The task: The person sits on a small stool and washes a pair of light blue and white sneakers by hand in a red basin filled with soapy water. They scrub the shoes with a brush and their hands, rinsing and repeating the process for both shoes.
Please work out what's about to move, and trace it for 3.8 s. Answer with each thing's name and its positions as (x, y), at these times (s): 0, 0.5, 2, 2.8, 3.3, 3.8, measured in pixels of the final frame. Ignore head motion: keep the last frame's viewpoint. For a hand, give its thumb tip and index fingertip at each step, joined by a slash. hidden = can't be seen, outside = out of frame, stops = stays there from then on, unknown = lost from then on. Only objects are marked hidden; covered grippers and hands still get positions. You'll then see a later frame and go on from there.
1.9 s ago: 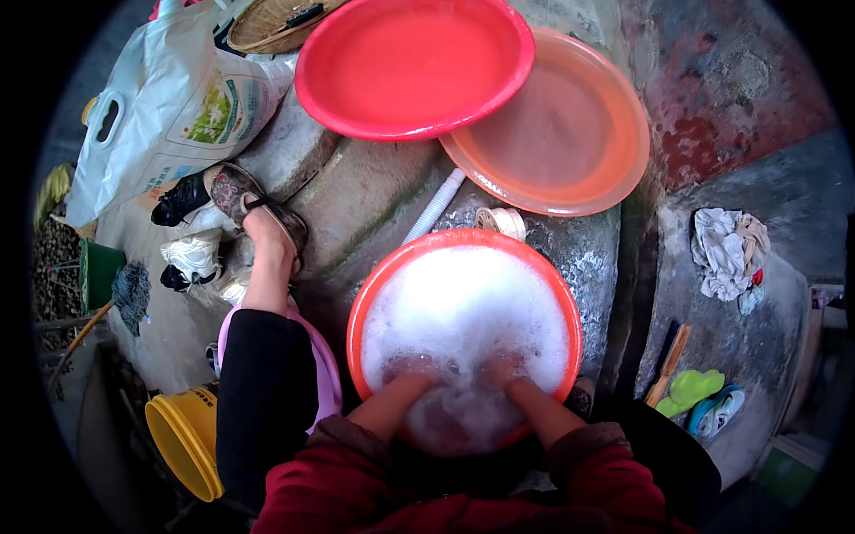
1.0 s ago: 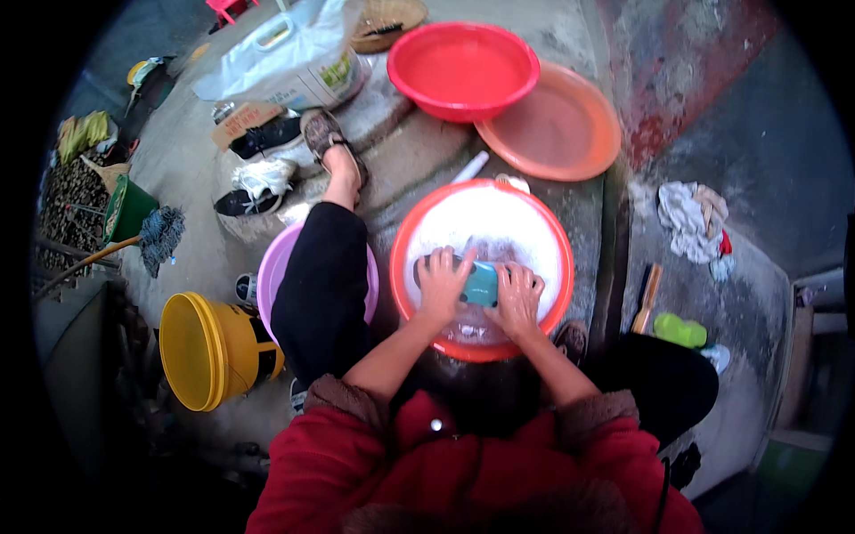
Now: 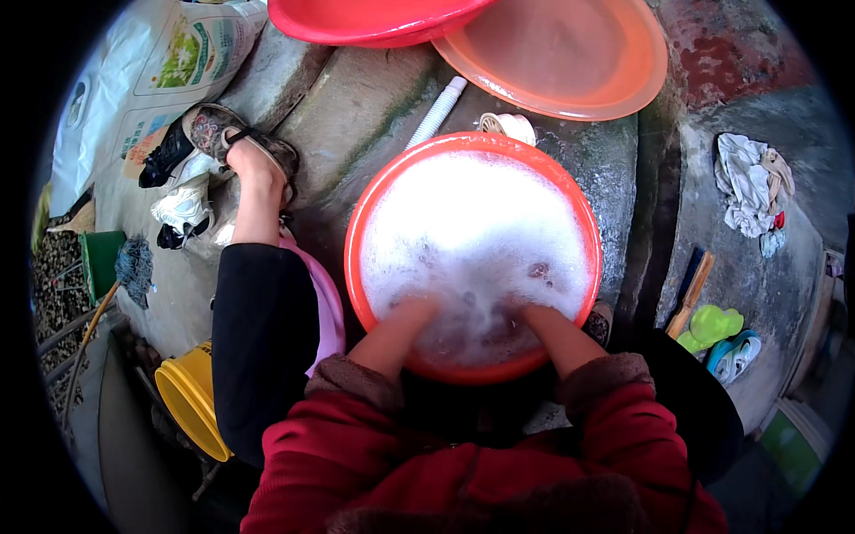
light blue and white sneaker: (482, 270) (487, 244) hidden (472, 253) (467, 303) (478, 294)
left hand: (450, 305)/(446, 291) (458, 271)/(462, 224) (448, 301)/(454, 285) (451, 279)/(468, 212) (447, 324)/(456, 267) (457, 302)/(460, 271)
right hand: (499, 310)/(492, 287) (496, 264)/(499, 230) (497, 316)/(490, 290) (485, 282)/(501, 233) (487, 311)/(485, 287) (494, 291)/(495, 272)

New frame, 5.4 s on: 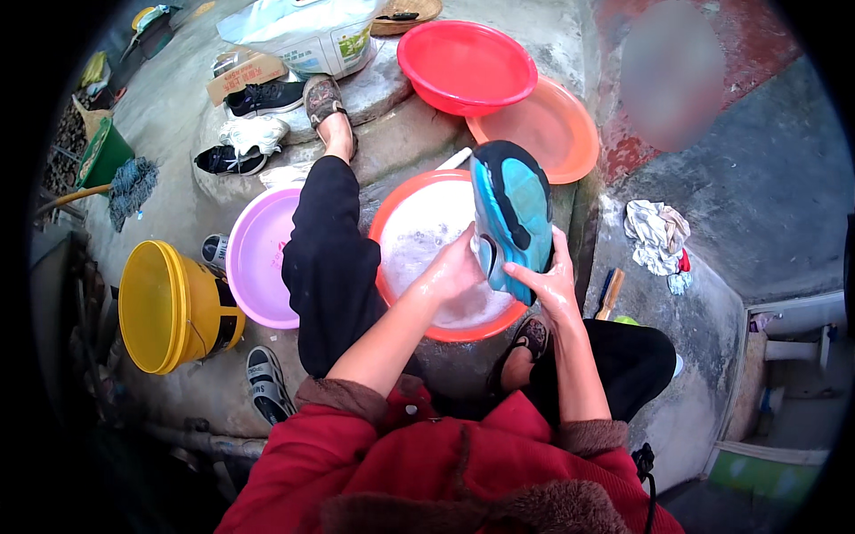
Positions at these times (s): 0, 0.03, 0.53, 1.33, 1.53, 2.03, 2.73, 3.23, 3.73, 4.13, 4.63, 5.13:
light blue and white sneaker: (509, 220) (511, 222) (536, 225) (524, 224) (508, 231) (485, 238) (506, 240) (480, 255) (494, 260) (481, 260) (485, 262) (508, 241)
left hand: (478, 225)/(500, 232) (481, 227)/(503, 234) (494, 240)/(502, 224) (498, 226)/(503, 219) (495, 230)/(499, 229) (451, 214)/(457, 244) (451, 213)/(477, 217) (450, 202)/(466, 213) (457, 200)/(485, 217) (468, 218)/(474, 228) (476, 232)/(483, 236) (497, 250)/(501, 245)
right hand: (505, 268)/(536, 222) (506, 271)/(535, 225) (556, 249)/(555, 223) (587, 233)/(569, 222) (583, 229)/(566, 223) (541, 238)/(537, 231) (554, 243)/(560, 231) (512, 253)/(499, 244) (492, 271)/(518, 228) (483, 282)/(513, 228) (485, 282)/(506, 236) (534, 244)/(502, 240)

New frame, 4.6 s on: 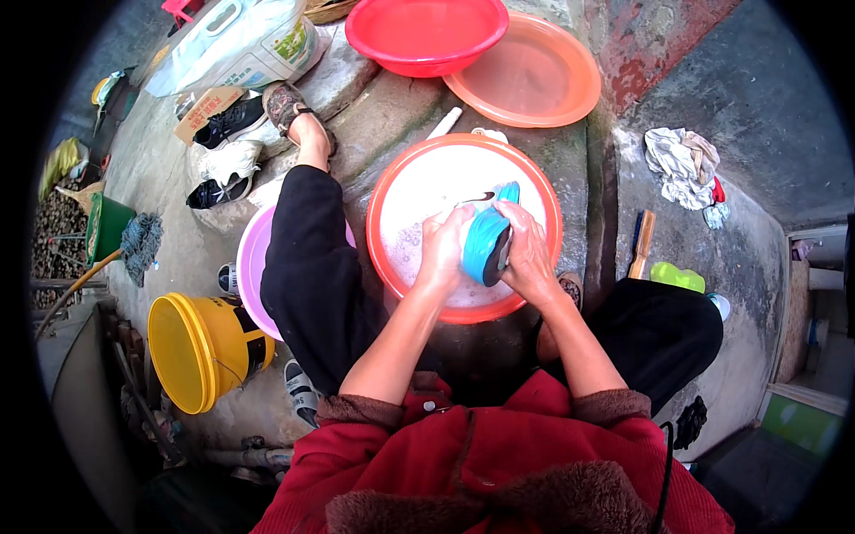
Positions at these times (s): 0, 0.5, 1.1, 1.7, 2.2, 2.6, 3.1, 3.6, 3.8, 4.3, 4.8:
light blue and white sneaker: (488, 236) (510, 207) (519, 209) (496, 217) (471, 260) (469, 252) (467, 241) (464, 228) (460, 250) (460, 264) (461, 246)
left hand: (469, 207)/(479, 208) (493, 224)/(500, 215) (497, 220)/(498, 220) (449, 222)/(431, 192) (447, 280)/(462, 231) (452, 285)/(448, 278) (448, 254)/(455, 231) (442, 248)/(460, 190) (438, 274)/(457, 218) (439, 269)/(448, 246) (454, 270)/(446, 269)
right hand: (495, 256)/(504, 204) (542, 204)/(507, 204) (529, 206)/(518, 198) (493, 245)/(527, 200) (489, 277)/(485, 244) (485, 291)/(483, 276) (484, 259)/(481, 243) (475, 252)/(486, 212) (472, 272)/(479, 232) (477, 283)/(476, 251) (480, 283)/(479, 278)

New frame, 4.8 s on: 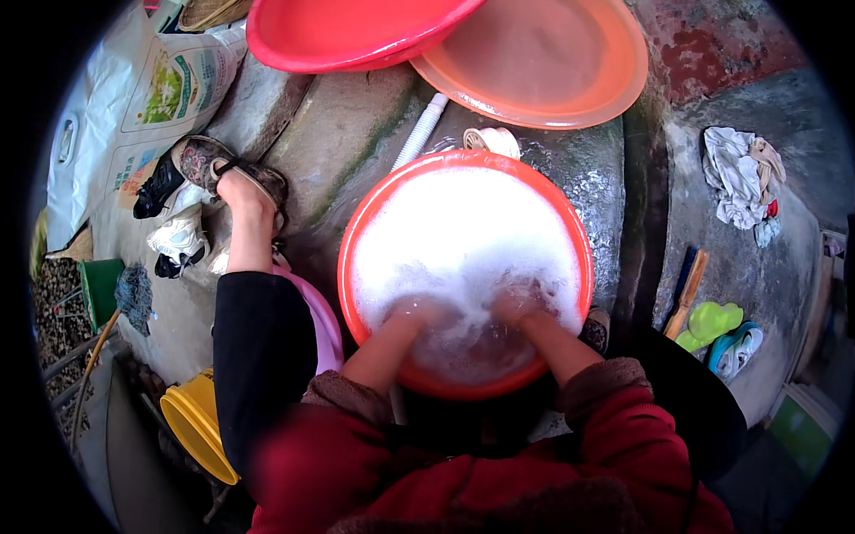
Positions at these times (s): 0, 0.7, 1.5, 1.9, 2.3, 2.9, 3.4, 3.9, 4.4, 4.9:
light blue and white sneaker: (465, 293) (463, 275) (468, 309) (466, 297) (468, 286) (471, 258) (509, 307) (568, 297) (548, 314) (547, 317)
left hand: (458, 315)/(450, 304) (444, 295)/(456, 233) (439, 313)/(451, 285) (456, 308)/(460, 277) (451, 272)/(443, 250) (436, 255)/(469, 251) (462, 302)/(502, 301) (475, 327)/(488, 287) (466, 340)/(469, 299) (464, 338)/(483, 304)
right hand: (491, 315)/(491, 303) (478, 299)/(482, 256) (486, 322)/(481, 294) (481, 300)/(478, 282) (498, 284)/(497, 267) (495, 313)/(541, 247) (498, 400)/(561, 331) (559, 361)/(565, 276) (662, 325)/(603, 256) (669, 330)/(611, 260)

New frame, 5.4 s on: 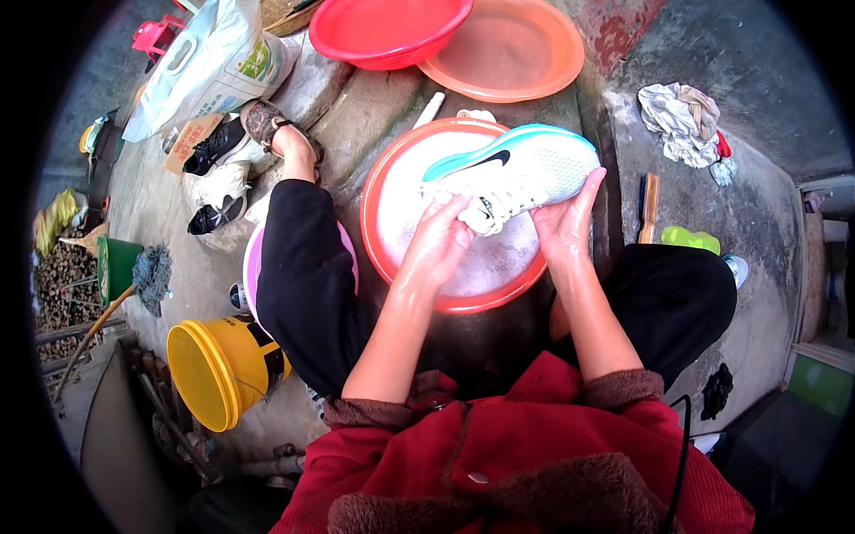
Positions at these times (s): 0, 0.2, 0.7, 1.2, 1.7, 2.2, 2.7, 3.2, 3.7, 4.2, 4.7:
light blue and white sneaker: (510, 175) (509, 174) (476, 186) (452, 193) (435, 197) (437, 197) (474, 206) (459, 209) (475, 214) (481, 206) (507, 188)
left hand: (465, 186)/(477, 175) (461, 184)/(476, 175) (477, 194)/(474, 175) (442, 177)/(446, 172) (411, 171)/(418, 168) (407, 169)/(408, 163) (447, 181)/(456, 176) (401, 166)/(435, 164) (453, 181)/(465, 183) (463, 188)/(475, 191) (494, 212)/(499, 196)
right hand: (608, 171)/(561, 150) (609, 173)/(559, 149) (594, 168)/(541, 155) (556, 182)/(520, 170) (530, 196)/(504, 189) (523, 189)/(497, 192) (510, 208)/(488, 178) (502, 244)/(489, 176) (499, 227)/(496, 178) (489, 224)/(499, 178) (527, 173)/(505, 170)

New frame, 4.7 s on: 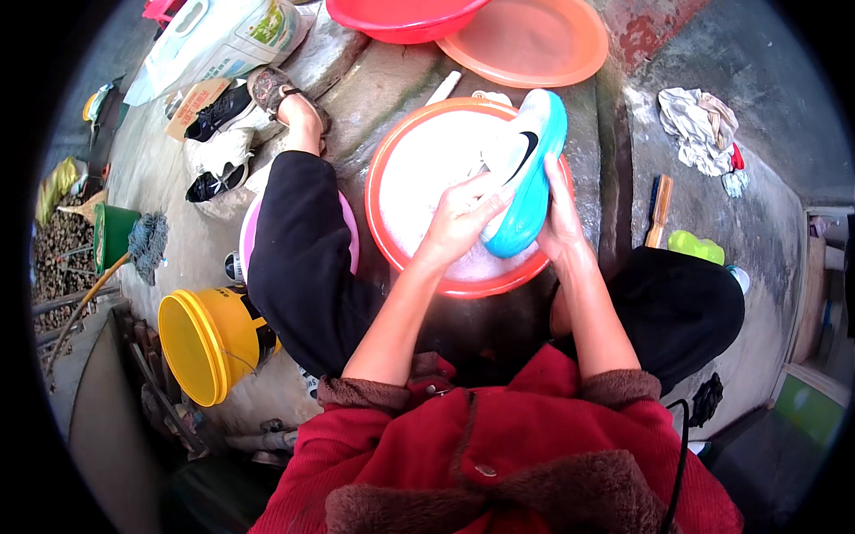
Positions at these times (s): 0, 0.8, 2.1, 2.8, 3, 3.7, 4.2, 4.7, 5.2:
light blue and white sneaker: (522, 174) (530, 179) (492, 216) (495, 213) (498, 213) (494, 198) (498, 206) (500, 217) (525, 204)
left hand: (509, 197)/(514, 181) (528, 219)/(515, 211) (459, 164)/(472, 168) (476, 180)/(474, 186) (481, 183)/(478, 189) (451, 165)/(455, 165) (489, 240)/(511, 226) (492, 235)/(512, 223) (482, 215)/(488, 205)
right hand: (544, 160)/(520, 155) (560, 164)/(508, 162) (500, 183)/(472, 186) (510, 176)/(476, 181) (514, 177)/(478, 178) (532, 175)/(484, 174) (528, 181)/(487, 188) (527, 191)/(496, 199) (553, 184)/(533, 186)

